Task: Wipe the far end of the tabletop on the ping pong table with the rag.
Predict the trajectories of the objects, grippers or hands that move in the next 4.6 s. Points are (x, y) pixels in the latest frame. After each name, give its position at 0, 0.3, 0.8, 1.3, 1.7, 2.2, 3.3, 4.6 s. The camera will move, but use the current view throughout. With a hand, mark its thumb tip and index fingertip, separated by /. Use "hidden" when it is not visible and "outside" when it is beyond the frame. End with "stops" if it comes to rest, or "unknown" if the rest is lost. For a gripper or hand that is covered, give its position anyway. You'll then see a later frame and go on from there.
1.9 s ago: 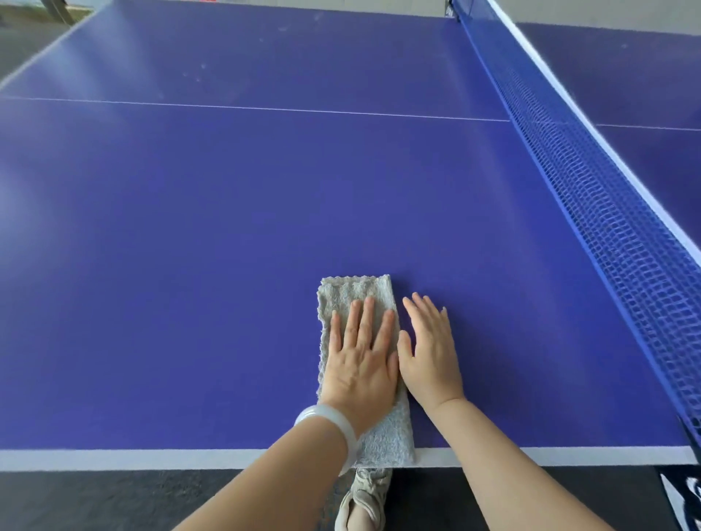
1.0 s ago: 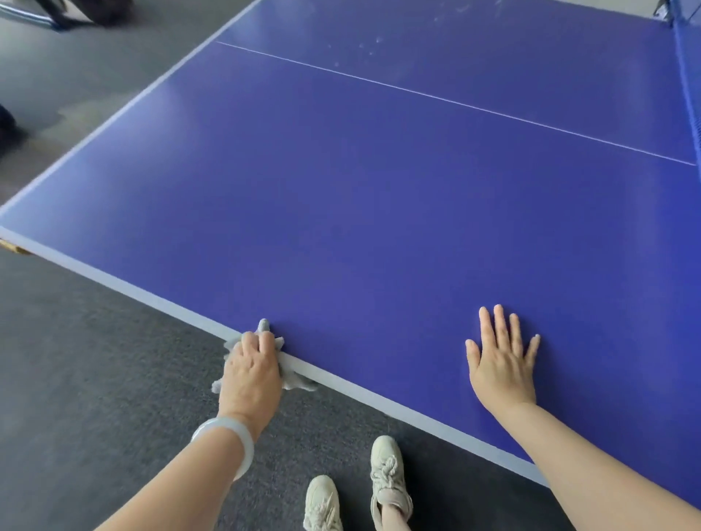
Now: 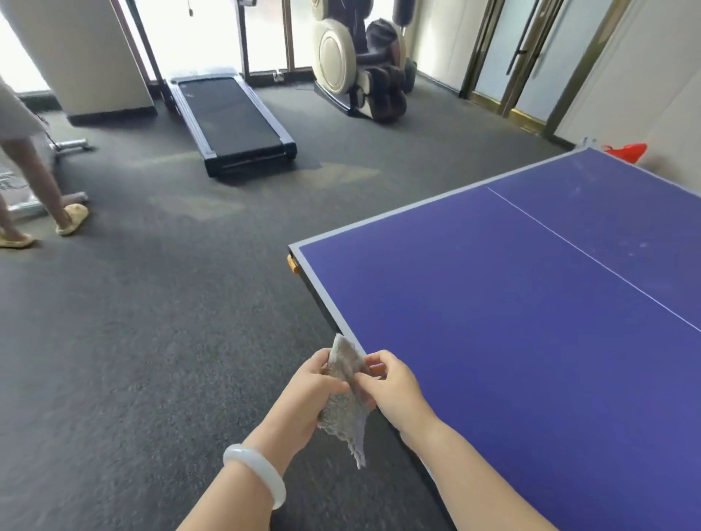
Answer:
gray rag: (345, 396) (255, 272) (280, 191) (330, 156) (358, 127) (426, 119) (541, 167) (511, 192)
left hand: (346, 392)/(354, 363) (241, 277)/(241, 261) (261, 191)/(259, 200) (324, 148)/(322, 144) (356, 121)/(358, 121) (428, 113)/(435, 113) (548, 160)/(558, 169) (555, 176)/(563, 187)
right hand: (353, 373)/(357, 368) (281, 269)/(278, 275) (294, 179)/(293, 178) (349, 145)/(345, 147) (368, 123)/(369, 121) (440, 114)/(439, 117) (541, 168)/(554, 171) (524, 194)/(532, 206)

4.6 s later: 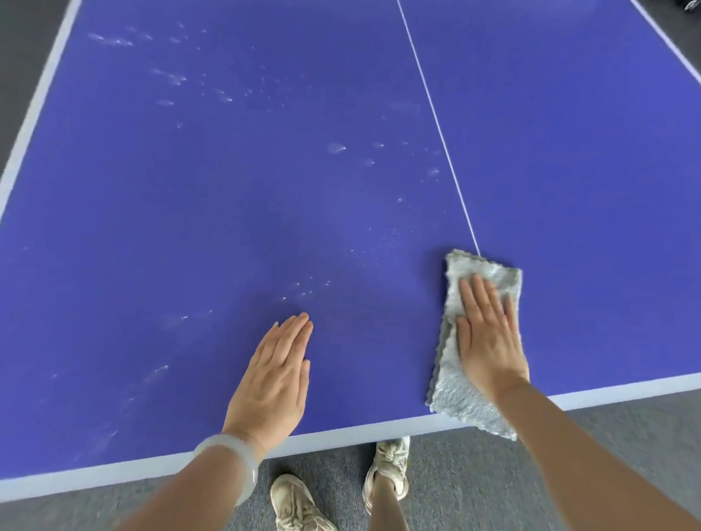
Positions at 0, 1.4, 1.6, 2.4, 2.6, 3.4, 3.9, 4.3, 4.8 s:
gray rag: (478, 343) (361, 336) (299, 355) (150, 372) (195, 390) (66, 459) (94, 429) outside (60, 360)
left hand: (303, 358)/(304, 326) (299, 354)/(307, 322) (237, 346)/(236, 309) (171, 335)/(152, 300) (220, 351)/(195, 316) (84, 416)/(38, 406) (115, 385)/(53, 374) (15, 326)/outside (92, 327)/(89, 288)
right hand: (466, 316)/(470, 279) (342, 313)/(363, 275) (272, 328)/(277, 286) (312, 340)/(310, 304) (311, 331)/(310, 304) (197, 353)/(211, 312) stops

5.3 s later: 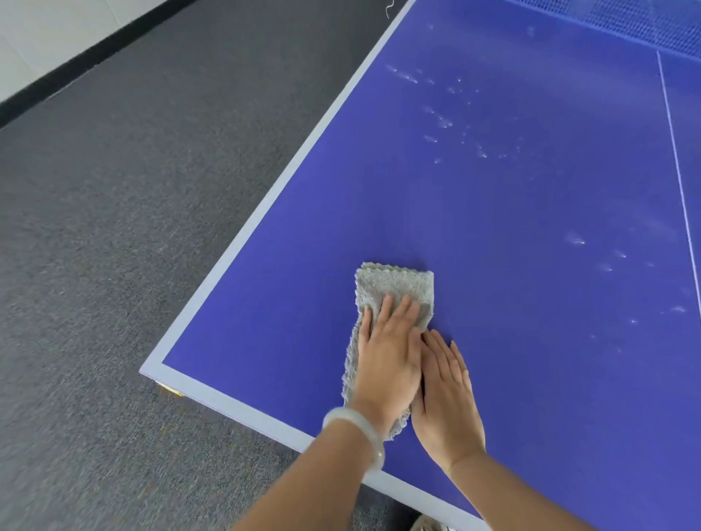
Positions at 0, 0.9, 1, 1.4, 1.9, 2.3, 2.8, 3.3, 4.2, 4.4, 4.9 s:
gray rag: (389, 348) (386, 295) (383, 292) (465, 319) (371, 319) (301, 222) (407, 210) (449, 261) (550, 348) (519, 358) (543, 385)
left hand: (409, 327)/(417, 296) (299, 298)/(286, 268) (299, 298)/(287, 268) (298, 298)/(286, 268) (300, 291)/(285, 269) (300, 294)/(271, 268) (300, 295)/(272, 270) (303, 295)/(272, 272) (460, 283)/(448, 257) (457, 286)/(444, 261) (464, 289)/(445, 262)
right hand: (414, 372)/(416, 339) (362, 264)/(386, 235) (352, 265)/(376, 235) (453, 290)/(463, 262) (342, 310)/(325, 280) (276, 209)/(262, 188) (391, 193)/(397, 171) (435, 240)/(444, 214) (538, 327)/(540, 293) (508, 337)/(507, 306) (528, 364)/(527, 328)

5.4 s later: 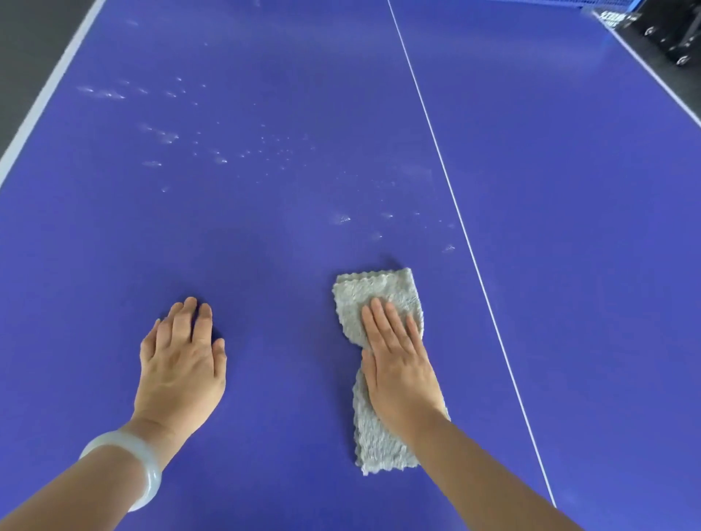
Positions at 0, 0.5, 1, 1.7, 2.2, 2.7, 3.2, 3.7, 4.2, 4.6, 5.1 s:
gray rag: (389, 370) (407, 310) (409, 238) (350, 298) (374, 329) (341, 335) (347, 355) (278, 390) (193, 446) (166, 334) (357, 373)
left hand: (217, 341)/(197, 319) (266, 283)/(240, 256) (264, 284)/(240, 259) (254, 282)/(240, 257) (254, 282)/(239, 257) (252, 279)/(237, 251) (94, 354)/(87, 325) (30, 375)/(26, 337) (28, 380)/(24, 337) (35, 377)/(28, 335) (34, 377)/(27, 337)
right hand: (375, 345)/(374, 304) (397, 288)/(399, 252) (406, 210)/(405, 188) (335, 284)/(320, 255) (360, 318)/(345, 288) (326, 322)/(323, 284) (335, 330)/(332, 294) (279, 382)/(266, 336) (202, 421)/(171, 376) (157, 312)/(159, 267) (353, 358)/(369, 316)

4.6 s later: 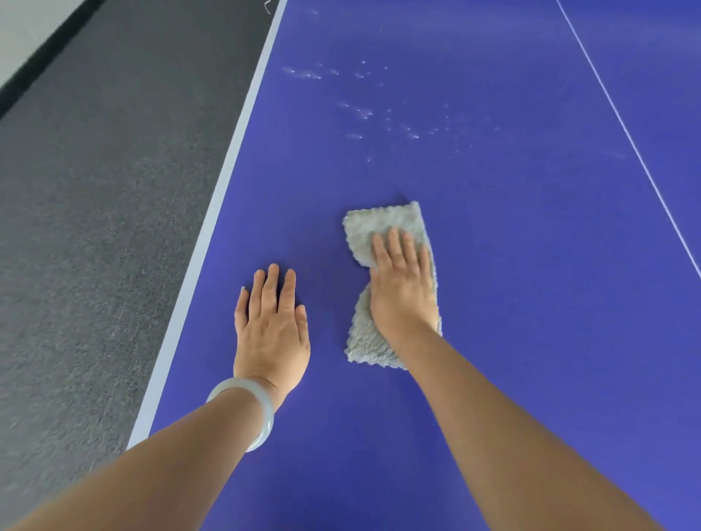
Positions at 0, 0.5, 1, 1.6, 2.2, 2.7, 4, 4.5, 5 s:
gray rag: (392, 285) (576, 346) (640, 403) outside (596, 425) (327, 401) (217, 436) (321, 274) (316, 257)
left hand: (295, 305)/(284, 270) (294, 306)/(283, 272) (294, 306)/(283, 274) (376, 361)/(364, 321) (379, 356)/(370, 314) (238, 339)/(248, 300) (193, 315)/(225, 277) (196, 328)/(232, 287) (275, 196)/(289, 171)
right hand: (386, 264)/(392, 224) (575, 330)/(593, 291) (647, 381)/(658, 343) outside (599, 400)/(615, 363) (314, 374)/(340, 334) (205, 405)/(259, 380) (310, 246)/(337, 222) (312, 231)/(333, 207)

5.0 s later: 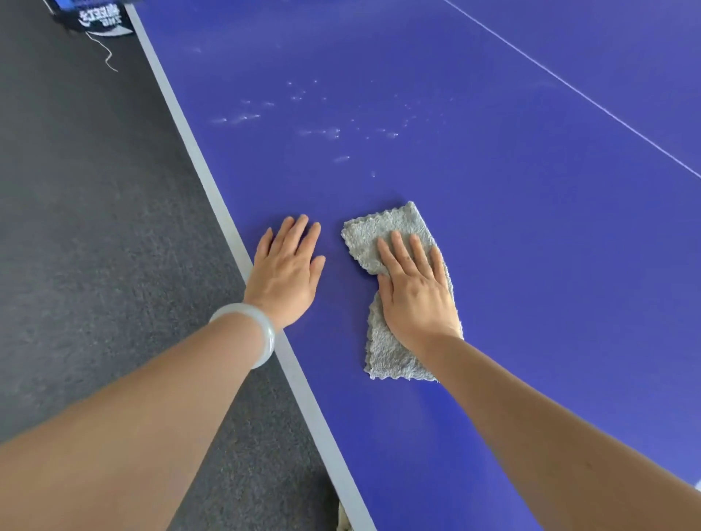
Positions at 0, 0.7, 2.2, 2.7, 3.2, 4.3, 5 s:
gray rag: (403, 293) (457, 307) (380, 375) (430, 310) (423, 217) (388, 144) (327, 157)
left hand: (316, 256)/(310, 224) (301, 255)/(310, 227) (294, 236)/(315, 219) (296, 229)/(321, 208) (281, 161)/(287, 142) (280, 147)/(287, 139) (279, 148)/(285, 144)
right hand: (387, 272)/(386, 237) (459, 287)/(484, 262) (392, 348)/(435, 332) (445, 284)/(483, 277) (434, 189)/(463, 180) (391, 126)/(406, 104) (332, 154)/(342, 122)

